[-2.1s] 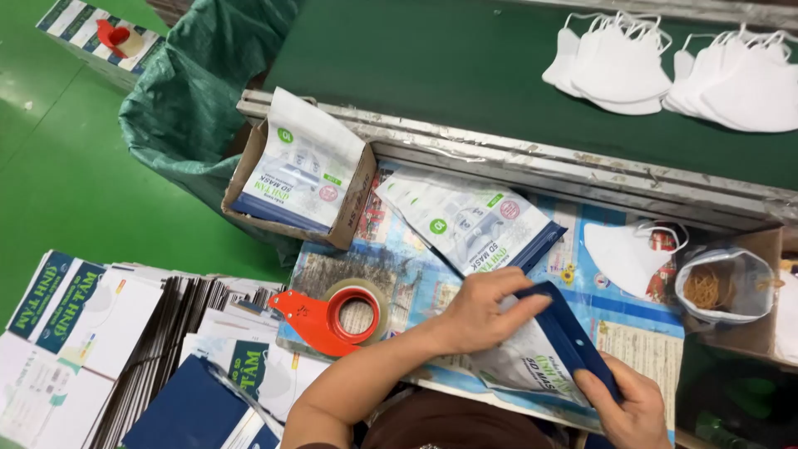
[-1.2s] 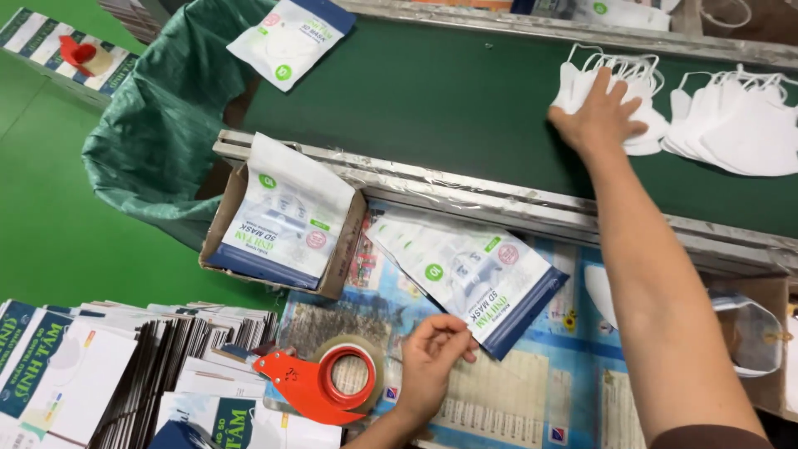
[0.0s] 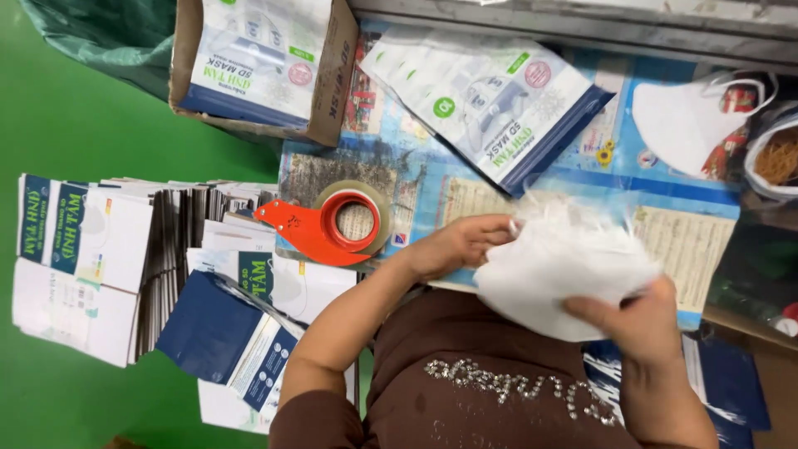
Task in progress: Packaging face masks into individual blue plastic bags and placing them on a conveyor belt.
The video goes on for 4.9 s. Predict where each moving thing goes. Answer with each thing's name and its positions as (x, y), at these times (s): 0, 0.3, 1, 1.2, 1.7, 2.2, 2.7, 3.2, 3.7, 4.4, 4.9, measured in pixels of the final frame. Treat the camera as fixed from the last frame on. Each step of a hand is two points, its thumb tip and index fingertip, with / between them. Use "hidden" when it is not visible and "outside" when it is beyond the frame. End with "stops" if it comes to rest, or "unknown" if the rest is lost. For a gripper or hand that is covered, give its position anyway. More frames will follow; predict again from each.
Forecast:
blue and white mask bag: (511, 112) (511, 112) (511, 112) (511, 112) (506, 122) (536, 122) (552, 192) (575, 257) (591, 284) (586, 232) outside
stack of white face masks: (564, 274) (529, 288) (552, 316) (660, 211) (654, 218) (622, 219) (605, 264) hidden hidden hidden hidden
left hand: (497, 283)/(518, 227) (506, 278)/(515, 256) (541, 286)/(564, 266) (561, 178)/(565, 151) (538, 174)/(541, 167) (546, 185)/(545, 174) (596, 270)/(581, 230) (625, 314)/(643, 235) (617, 281)/(629, 261) (586, 190)/(579, 180) (393, 72)/(390, 67)
right hand: (586, 302)/(596, 256) (541, 279)/(551, 244) (552, 292)/(555, 237) (619, 212)/(601, 206) (599, 223)/(608, 201) (563, 219)/(568, 200) (567, 237)/(595, 207) (584, 288)/(576, 256) (614, 281)/(620, 271) (647, 259)/(641, 251) outside

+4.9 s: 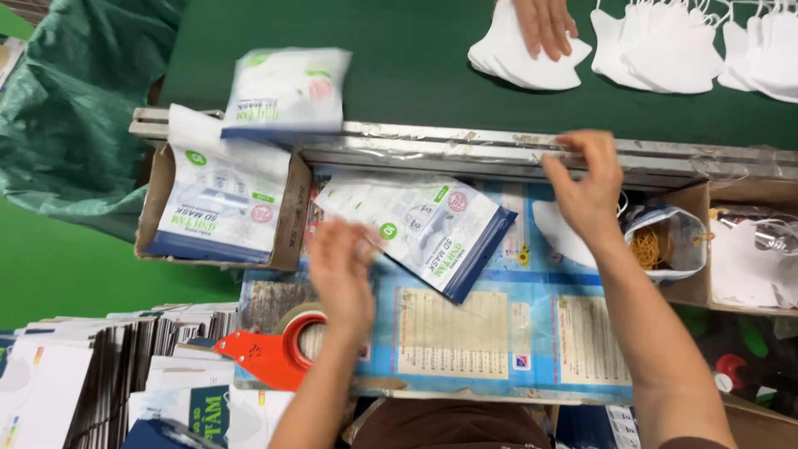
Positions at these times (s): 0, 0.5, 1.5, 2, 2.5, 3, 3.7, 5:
blue and white mask bag: (287, 94) (266, 45) hidden hidden hidden hidden hidden hidden
blue and white mask bag: (436, 231) (436, 231) (436, 231) (436, 231) (436, 231) (436, 231) (452, 247) (535, 384)
stack of white face masks: (658, 50) (650, 58) (511, 392) (481, 387) (495, 420) (557, 303) (538, 282) hidden
left hand: (346, 231)/(343, 226) (412, 305)/(412, 297) (440, 370)/(456, 319) (480, 412)/(483, 377) (479, 405)/(490, 379) (471, 285)/(471, 267) (476, 292)/(481, 280) (552, 394)/(552, 363)
right hand: (547, 157)/(560, 141) (600, 80)/(628, 53) (523, 417)/(517, 377) (488, 395)/(487, 357) (493, 393)/(489, 348) (536, 307)/(530, 299) (498, 301)/(496, 281) (537, 386)/(533, 369)

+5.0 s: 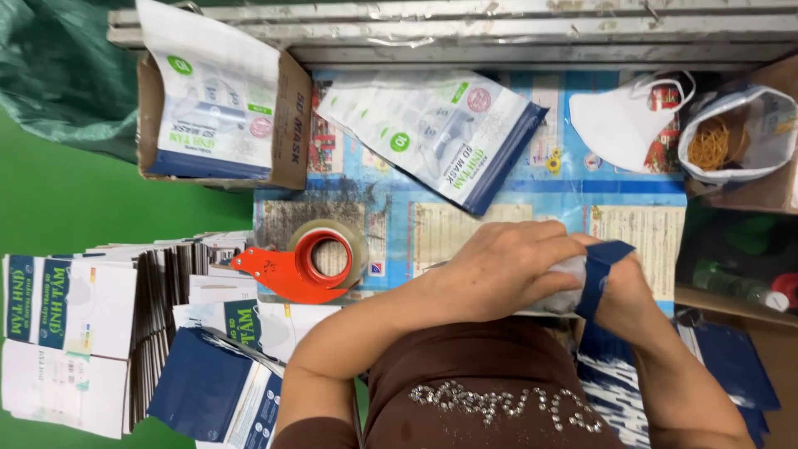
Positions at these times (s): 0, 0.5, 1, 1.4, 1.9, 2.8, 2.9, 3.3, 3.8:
blue and white mask bag: (555, 277) (555, 283) (569, 279) (471, 130) outside hidden hidden hidden hidden
stack of white face masks: hidden hidden hidden outside outside (481, 211) (484, 222) (497, 233) (529, 272)
left hand: (574, 287)/(578, 254) (578, 279)/(572, 265) (553, 237)/(545, 230) (379, 85)/(387, 95) (390, 163)/(387, 158) (476, 245)/(471, 196) (472, 242)/(471, 197) (480, 258)/(479, 220) (497, 272)/(502, 263)
right hand: (559, 281)/(556, 264) (569, 279)/(570, 266) (585, 287)/(592, 286) (652, 161)/(626, 162) outside (508, 244)/(515, 170) (497, 238)/(499, 189) (522, 241)/(521, 195) (518, 247)/(513, 197)

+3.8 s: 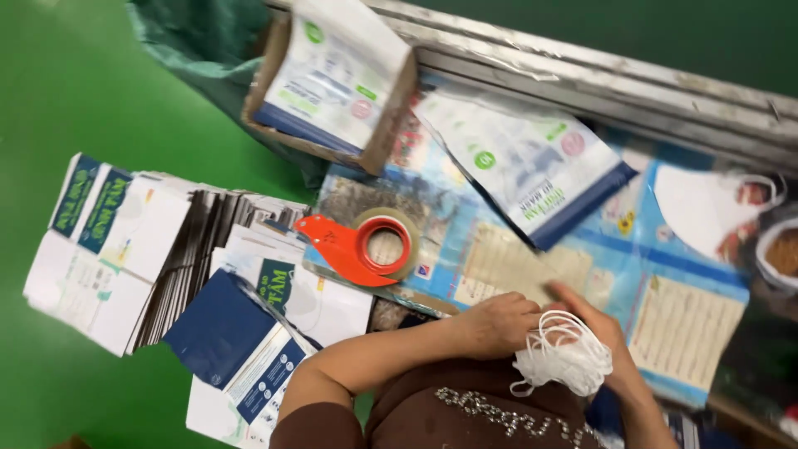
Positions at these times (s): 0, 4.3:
blue and white mask bag: (546, 168) outside
left hand: (534, 344)/(540, 338) (484, 89)/(481, 95)
right hand: (558, 328)/(567, 281) (693, 319)/(702, 306)

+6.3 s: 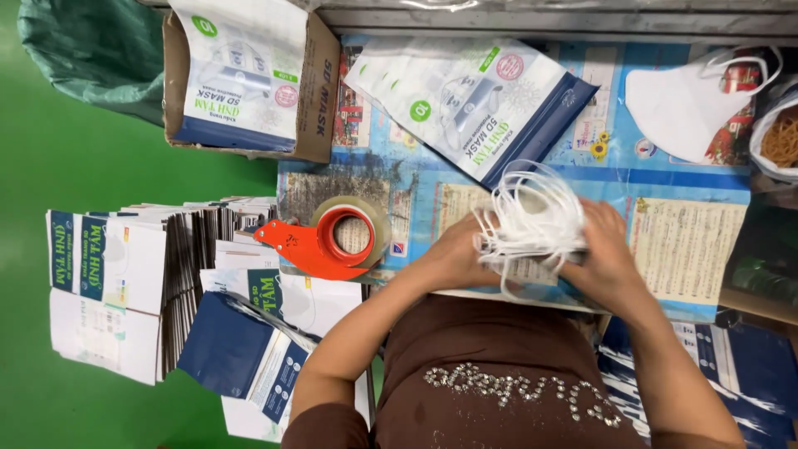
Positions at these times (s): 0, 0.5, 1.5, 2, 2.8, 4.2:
blue and white mask bag: (496, 110) (496, 110) (495, 95) (523, 91) (583, 228) (581, 268)
stack of white face masks: (530, 227) (537, 262) (641, 183) (594, 174) (622, 267) hidden
left hand: (511, 280)/(520, 232) (529, 273)/(541, 248) (521, 142)/(521, 139) (525, 147)/(523, 139) (603, 298)/(611, 270) (584, 229)/(574, 221)
right hand: (548, 259)/(563, 211) (545, 267)/(549, 225) (590, 189)/(593, 164) (554, 185)/(553, 162) (581, 261)/(589, 233) (618, 290)/(621, 296)

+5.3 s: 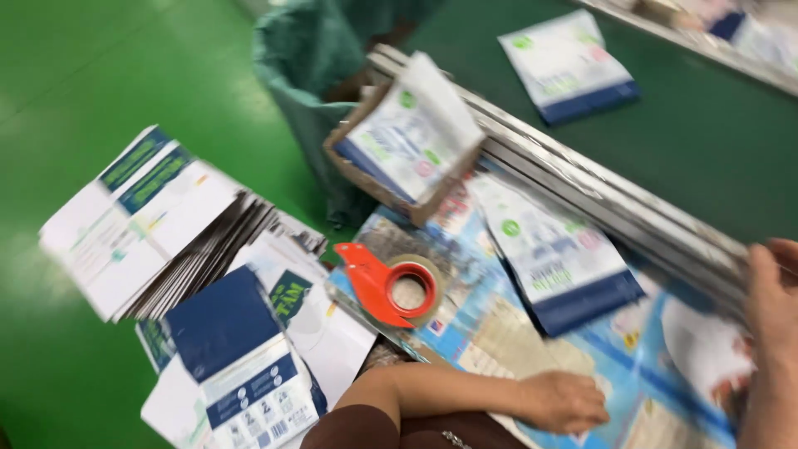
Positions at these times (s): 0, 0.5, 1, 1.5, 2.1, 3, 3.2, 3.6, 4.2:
single white face mask: hidden hidden hidden hidden outside (786, 122) outside hidden hidden
left hand: (590, 422)/(597, 418) (588, 407)/(590, 401) (596, 408)/(596, 406) (603, 412)/(606, 408) (616, 414)/(617, 411) (614, 409)/(615, 405) (614, 412)/(613, 409) (615, 414)/(614, 412) (610, 413)/(613, 391)

